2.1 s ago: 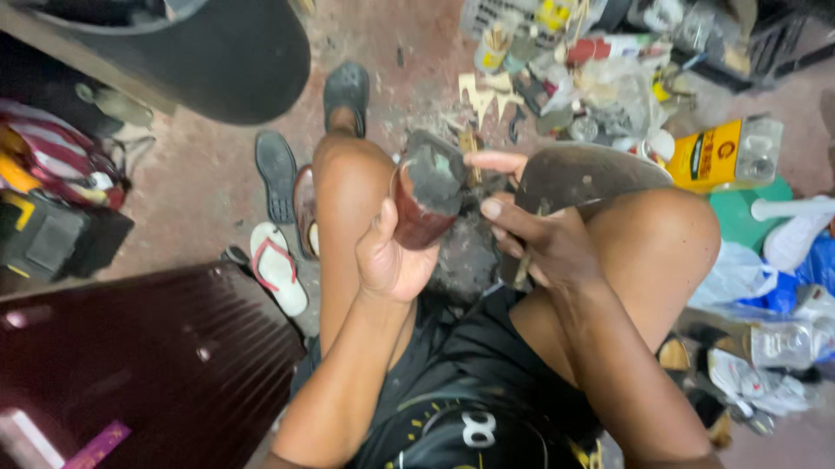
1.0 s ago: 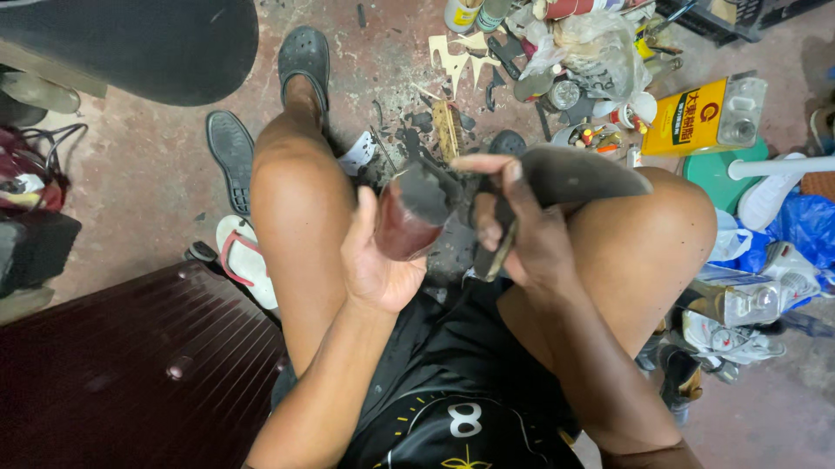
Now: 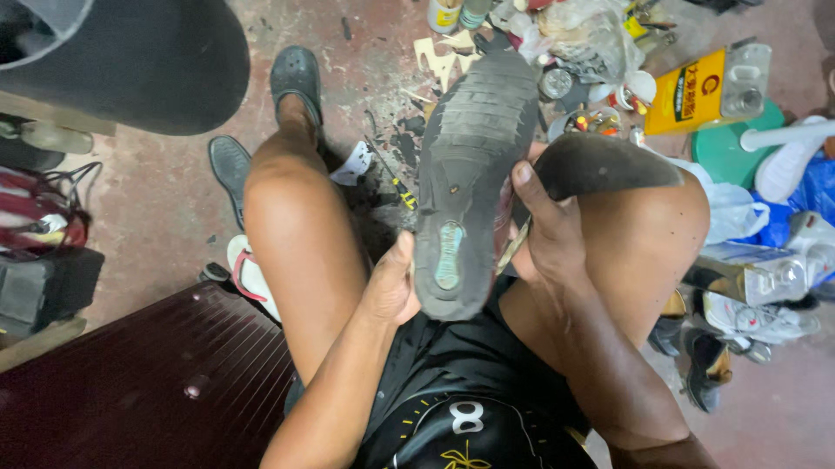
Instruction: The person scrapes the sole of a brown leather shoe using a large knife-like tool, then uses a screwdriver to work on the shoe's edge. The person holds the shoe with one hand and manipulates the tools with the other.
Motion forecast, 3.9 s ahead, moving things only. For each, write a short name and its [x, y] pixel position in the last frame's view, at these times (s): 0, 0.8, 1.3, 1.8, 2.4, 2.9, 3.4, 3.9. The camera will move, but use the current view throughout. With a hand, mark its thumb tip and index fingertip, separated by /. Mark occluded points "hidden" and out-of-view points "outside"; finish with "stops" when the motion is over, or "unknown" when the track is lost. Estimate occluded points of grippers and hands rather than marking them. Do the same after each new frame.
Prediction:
brown leather shoe: [472, 182] [360, 176] [469, 272] [462, 243] [435, 270] [392, 307] [398, 309] [444, 317]
large curved-blade knife: [587, 172] [586, 163] [577, 162] [538, 178] [550, 171] [571, 186] [526, 198] [482, 199]
left hand: [400, 235]/[457, 218] [401, 232]/[391, 197] [435, 253]/[439, 226] [459, 222]/[466, 201] [369, 197]/[416, 183] [346, 220]/[387, 213] [346, 213]/[380, 219] [389, 219]/[448, 222]
right hand: [518, 172]/[515, 158] [539, 153]/[510, 158] [541, 163]/[501, 172] [490, 186]/[486, 173] [522, 170]/[484, 168] [570, 200]/[537, 181] [541, 215]/[517, 180] [504, 197]/[498, 161]

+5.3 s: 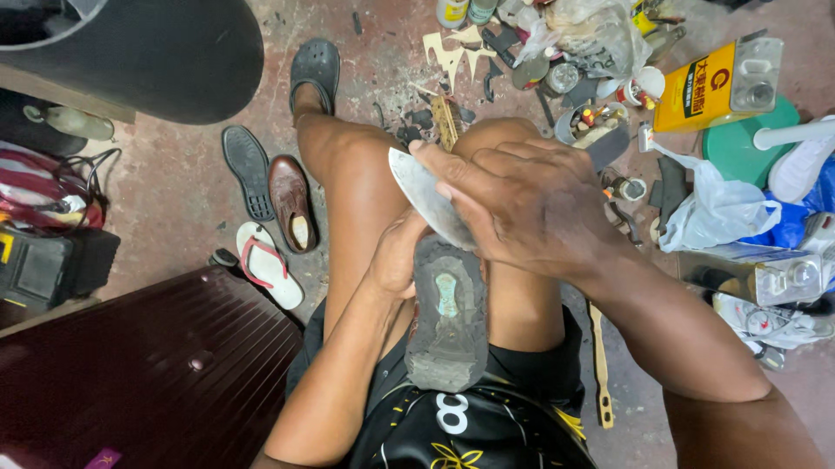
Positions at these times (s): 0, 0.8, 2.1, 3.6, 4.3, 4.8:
brown leather shoe: [447, 310] [448, 313] [453, 318] [450, 316] [451, 314] [429, 299]
large curved-blade knife: [433, 199] [451, 229] [474, 246] [434, 216] [437, 213] [609, 98]
left hand: [432, 202]/[462, 207] [426, 218]/[452, 226] [431, 211]/[464, 226] [433, 206]/[461, 218] [431, 210]/[462, 212] [398, 193]/[434, 217]
right hand: [454, 195]/[418, 147] [480, 235]/[447, 195] [492, 239]/[465, 211] [469, 212]/[426, 185] [459, 202]/[425, 175] [617, 86]/[579, 66]

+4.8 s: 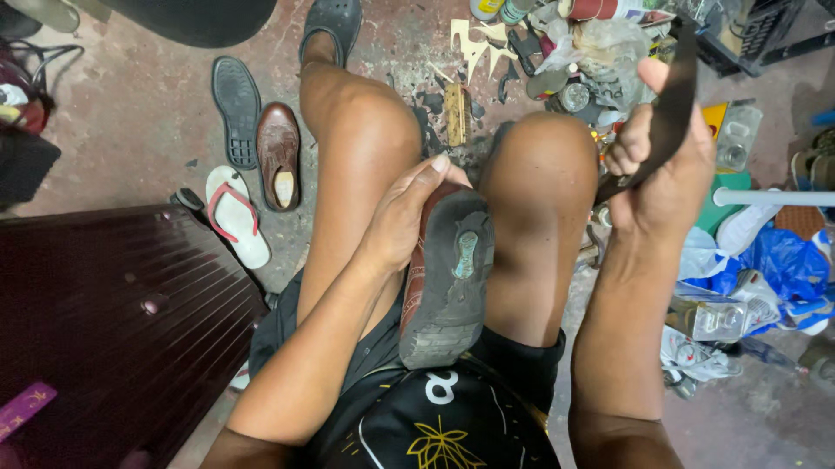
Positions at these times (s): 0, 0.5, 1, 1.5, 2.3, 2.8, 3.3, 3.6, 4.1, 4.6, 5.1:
brown leather shoe: [446, 276] [450, 273] [396, 237] [391, 201] [381, 185] [377, 185] [383, 190] [383, 192] [391, 185] [382, 184] [382, 185]
large curved-blade knife: [668, 115] [644, 126] [829, 225] [747, 143] [618, 146] [615, 139] [551, 141] [564, 144] [601, 145] [557, 138] [567, 126]
left hand: [439, 162]/[466, 194] [446, 161]/[468, 193] [324, 134]/[358, 150] [342, 116]/[348, 121] [337, 113]/[345, 116] [331, 114]/[342, 115] [353, 122]/[362, 126] [349, 123]/[360, 127] [360, 106]/[373, 116] [355, 116]/[364, 134] [364, 119]/[368, 139]
right hand: [681, 104]/[647, 78] [585, 155]/[644, 98] [799, 244]/[807, 170] [749, 182]/[697, 125] [613, 158]/[586, 125] [608, 150]/[580, 113] [541, 156]/[522, 117] [553, 156]/[534, 119] [591, 157]/[570, 123] [549, 144]/[531, 123] [553, 136]/[535, 113]

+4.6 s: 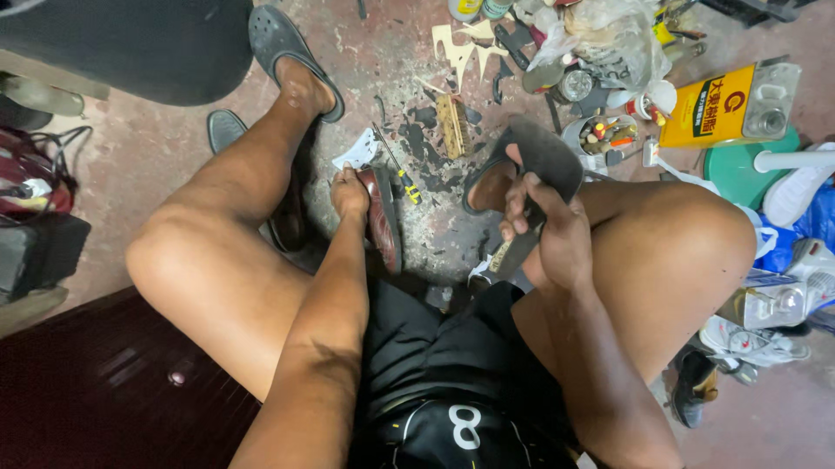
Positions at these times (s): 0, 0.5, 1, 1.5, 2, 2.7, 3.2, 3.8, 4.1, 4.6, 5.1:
brown leather shoe: [382, 218] [384, 218] [394, 212] [383, 221] [410, 206] [398, 212] [421, 213] stops
large curved-blade knife: [543, 169] [548, 163] [565, 169] [557, 165] [559, 151] [751, 164] [727, 164] [733, 151] [686, 131] [699, 130] [684, 116]
left hand: [344, 154]/[357, 167] [355, 153]/[363, 169] [364, 142]/[375, 154] [345, 160]/[345, 172] [386, 132]/[381, 153] [384, 147]/[378, 163] [369, 132]/[378, 145] [296, 159]/[318, 161] [302, 229]/[328, 230] [300, 303]/[333, 306] [287, 346]/[304, 341]
right hand: [534, 179]/[513, 154] [533, 178]/[513, 149] [551, 181]/[533, 153] [545, 179]/[527, 153] [544, 165]/[526, 141] [695, 191]/[670, 209] [712, 174]/[686, 168] [733, 176]/[668, 120] [688, 154]/[630, 104] [704, 145]/[649, 98] [686, 122]/[628, 76]

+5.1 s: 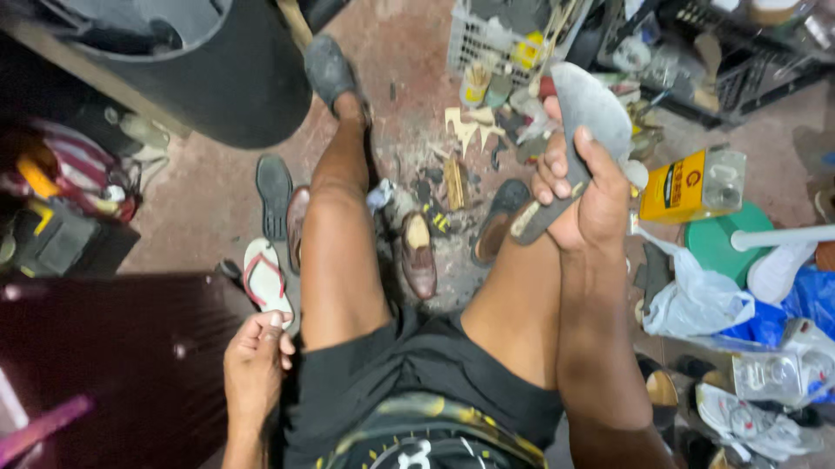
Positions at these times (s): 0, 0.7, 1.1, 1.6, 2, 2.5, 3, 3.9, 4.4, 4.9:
brown leather shoe: [417, 254] [417, 254] [424, 262] [419, 252] [415, 250] [409, 251] [410, 247] [412, 240] [415, 186] [399, 212]
large curved-blade knife: [587, 130] [564, 151] [593, 148] [602, 135] [565, 133] [531, 132] [528, 124] [531, 122] [515, 137] [481, 135]
left hand: [277, 318]/[292, 320] [392, 162]/[406, 173] [432, 208]/[424, 219] [434, 227]/[423, 224] [416, 223]/[407, 222] [382, 210]/[387, 231] [379, 201]/[386, 215] [385, 190]/[392, 206] [378, 132]/[395, 144] [373, 162]/[381, 173]
right hand: [585, 132]/[549, 106] [554, 157]/[534, 135] [581, 160]/[561, 140] [595, 145]/[569, 137] [558, 143]/[544, 127] [521, 144]/[512, 133] [516, 138]/[509, 131] [524, 131]/[514, 128] [525, 143]/[506, 138] [466, 138]/[463, 130]

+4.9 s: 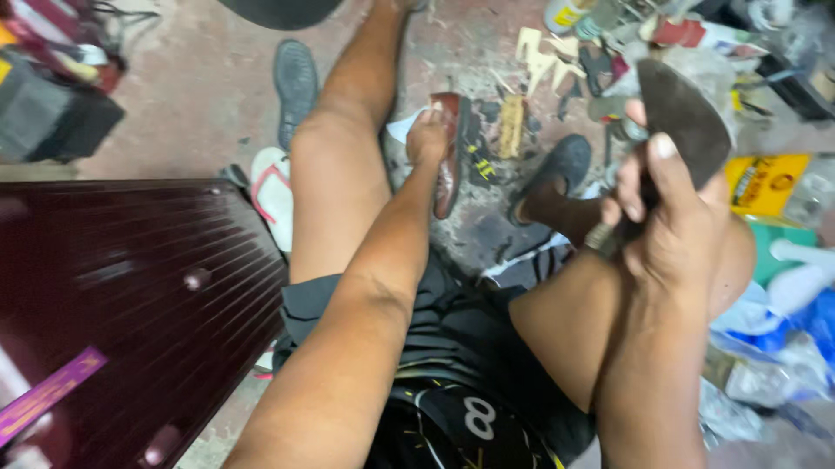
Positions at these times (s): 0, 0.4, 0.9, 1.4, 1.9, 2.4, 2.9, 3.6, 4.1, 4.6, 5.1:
brown leather shoe: [447, 154] [447, 174] [450, 167] [452, 165] [453, 160] [458, 140] [471, 135] [462, 135] [463, 129] [473, 130] [468, 123]
large curved-blade knife: [678, 134] [578, 63] [487, 146] [477, 139] [475, 129] [469, 138] [476, 142] [472, 136] [469, 123] [480, 121] [470, 117]
left hand: [439, 90]/[441, 103] [438, 115]/[434, 127] [428, 114]/[415, 125] [440, 106]/[428, 122] [442, 103]/[430, 116] [452, 75]/[437, 91] [463, 62]/[449, 75] [451, 65]/[438, 82] [454, 60]/[439, 77] [465, 55]/[450, 70] [460, 51]/[444, 66]
right hand: [662, 136]/[640, 112] [566, 50]/[547, 76] [482, 119]/[468, 143] [468, 122]/[461, 131] [467, 107]/[463, 108] [459, 122]/[457, 130] [467, 119]/[464, 143] [463, 119]/[461, 123] [461, 114]/[460, 120] [470, 99]/[466, 108] [463, 112]/[459, 109]

